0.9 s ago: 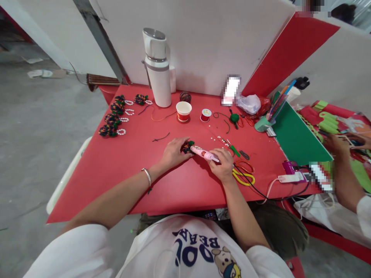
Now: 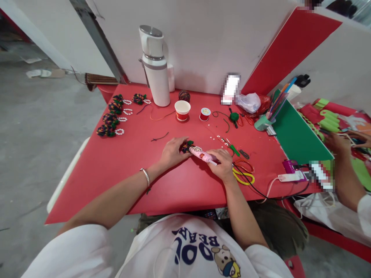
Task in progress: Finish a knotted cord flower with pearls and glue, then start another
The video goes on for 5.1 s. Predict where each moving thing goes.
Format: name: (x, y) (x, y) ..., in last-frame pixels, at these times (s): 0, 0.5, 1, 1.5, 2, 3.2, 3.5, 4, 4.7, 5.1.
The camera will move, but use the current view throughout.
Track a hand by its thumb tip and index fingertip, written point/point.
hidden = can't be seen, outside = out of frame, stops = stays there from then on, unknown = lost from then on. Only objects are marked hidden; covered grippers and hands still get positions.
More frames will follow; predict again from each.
pink hot glue gun: (203, 155) (203, 155) (204, 153) (204, 152) (203, 154) (204, 152) (206, 150) (227, 146) (258, 140) (258, 140)

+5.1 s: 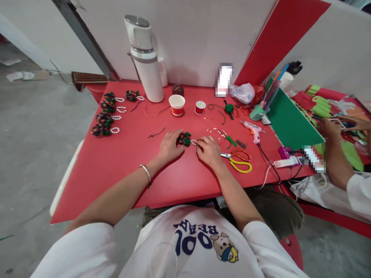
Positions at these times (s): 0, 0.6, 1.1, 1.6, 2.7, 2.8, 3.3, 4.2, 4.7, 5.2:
knotted cord flower with pearl loop: (184, 140) (184, 138) (185, 137) (188, 139) (170, 149) (157, 152) (145, 149) (142, 147) stops
left hand: (182, 145)/(184, 132) (179, 144)/(182, 131) (179, 140)/(182, 133) (182, 140)/(185, 138) (165, 145)/(164, 145) (154, 148)/(153, 147) (143, 151)/(138, 141) (147, 149)/(142, 137) (149, 152)/(146, 138) (145, 152)/(145, 141)
right hand: (197, 145)/(194, 144) (195, 147)/(192, 144) (194, 146)/(191, 144) (197, 143)/(193, 139) (177, 137)/(175, 136) (165, 140)/(165, 141) (156, 147)/(152, 141) (158, 145)/(155, 144) (155, 148)/(153, 147) (151, 155)/(152, 156)

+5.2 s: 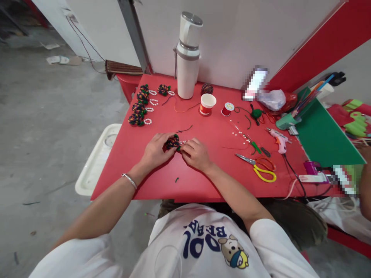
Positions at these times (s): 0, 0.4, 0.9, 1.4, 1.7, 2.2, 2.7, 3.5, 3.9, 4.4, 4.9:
knotted cord flower with pearl loop: (173, 143) (173, 143) (173, 143) (173, 143) (173, 143) (173, 143) (175, 144) (173, 143) (170, 145) (158, 147) (134, 139)
left hand: (175, 146)/(176, 136) (175, 146)/(177, 136) (174, 145)/(176, 136) (174, 146)/(177, 136) (174, 147)/(177, 136) (180, 145)/(178, 136) (178, 146)/(181, 138) (177, 146)/(179, 138) (173, 147)/(176, 139) (161, 149)/(163, 140) (138, 144)/(140, 132)
right hand: (181, 150)/(180, 151) (180, 152)/(178, 152) (181, 150)/(179, 151) (181, 149)/(177, 145) (182, 149)/(178, 146) (191, 142)/(187, 138) (181, 145)/(181, 142) (189, 145)/(188, 148) (181, 148)/(180, 145) (170, 149)/(169, 145) (153, 146)/(147, 142)

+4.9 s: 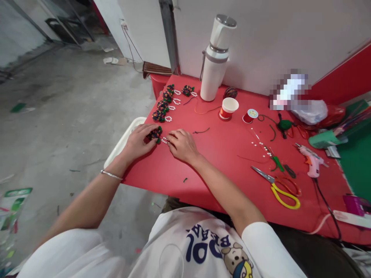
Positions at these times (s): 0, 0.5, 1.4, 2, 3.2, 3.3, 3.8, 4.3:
knotted cord flower with pearl loop: (154, 134) (152, 133) (152, 129) (154, 125) (155, 127) (154, 126) (151, 129) (151, 129)
left hand: (156, 139)/(160, 128) (157, 137)/(154, 124) (149, 133)/(151, 120) (152, 125)/(154, 115) (150, 122)/(157, 121) (149, 122)/(156, 121) (138, 120)/(144, 118) (223, 142)/(227, 145)
right hand: (169, 143)/(165, 138) (165, 143)/(160, 138) (162, 137)/(157, 132) (163, 130)/(160, 120) (162, 128)/(156, 119) (162, 128)/(156, 120) (174, 138)/(169, 132) (220, 154)/(215, 150)

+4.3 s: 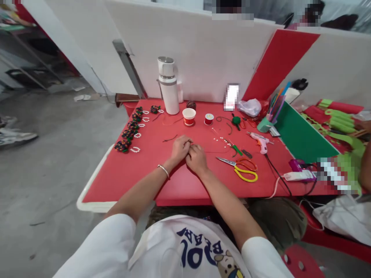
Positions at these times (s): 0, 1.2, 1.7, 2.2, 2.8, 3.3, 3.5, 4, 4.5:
long dark knotted cord scrap: (169, 140) (179, 139) (174, 138) hidden hidden hidden hidden hidden hidden
tiny dark cord scrap: (162, 183) (162, 183) (169, 177) hidden hidden hidden hidden hidden hidden
left hand: (187, 143)/(192, 144) (184, 134)/(182, 133) (175, 137)/(172, 141) (163, 177)/(163, 176) (203, 138)/(201, 141) (203, 136)/(200, 140) (202, 139)/(201, 141) (212, 151)/(212, 151) (213, 143)/(214, 144)
right hand: (188, 153)/(184, 151) (181, 162)/(180, 158) (167, 175)/(172, 173) (160, 205)/(155, 208) (221, 131)/(221, 130) (194, 154)/(192, 156) (172, 196)/(167, 198) (234, 172)/(231, 168) (237, 151)/(237, 152)

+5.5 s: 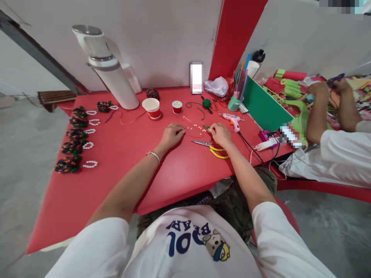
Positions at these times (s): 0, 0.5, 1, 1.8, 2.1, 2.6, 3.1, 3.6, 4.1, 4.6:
yellow and red handled scissors: (216, 148) (216, 148) (216, 148) (216, 148) (216, 148) (215, 147) (205, 149) (206, 149) (203, 150) (201, 149)
green thread snips: (209, 129) (209, 129) (209, 129) (209, 129) (209, 129) (209, 129) (224, 138) stops
short olive cord scrap: (209, 132) (209, 130) (207, 130) (180, 133) (171, 148) hidden hidden hidden hidden hidden
folded dark cord scrap: (222, 135) (222, 135) (222, 135) (222, 135) (222, 135) (222, 140) (222, 146) (220, 145) hidden hidden
left hand: (184, 130)/(185, 133) (183, 130)/(185, 133) (187, 130)/(186, 128) (177, 130)/(177, 131) (169, 148)/(169, 153) (190, 148)/(193, 146) (198, 133)/(199, 132) (220, 155)/(220, 150) (201, 154)/(202, 149) (173, 131)/(176, 129)
right hand: (209, 129)/(210, 130) (211, 129)/(209, 128) (206, 129)/(205, 127) (197, 127)/(195, 127) (187, 138)/(183, 134) (212, 141)/(209, 140) (225, 138)/(222, 136) (225, 143)/(222, 141) (229, 188)/(226, 187) (194, 131)/(192, 131)

